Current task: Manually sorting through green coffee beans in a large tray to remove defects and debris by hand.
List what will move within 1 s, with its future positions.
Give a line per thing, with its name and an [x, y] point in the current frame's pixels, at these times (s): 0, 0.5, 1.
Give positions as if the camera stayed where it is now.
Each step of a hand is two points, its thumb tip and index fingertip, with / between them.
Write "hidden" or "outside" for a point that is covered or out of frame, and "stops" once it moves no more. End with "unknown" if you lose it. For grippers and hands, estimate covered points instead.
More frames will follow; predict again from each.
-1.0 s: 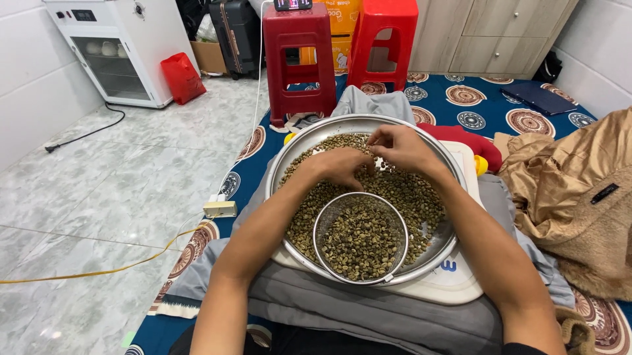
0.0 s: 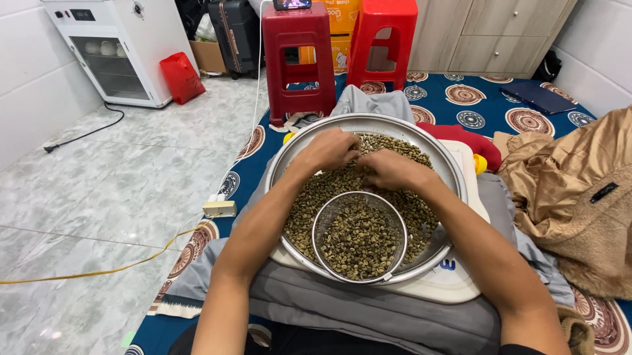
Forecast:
right hand: [368, 183]/[359, 176] [375, 153]/[372, 155] [374, 149]/[371, 152]

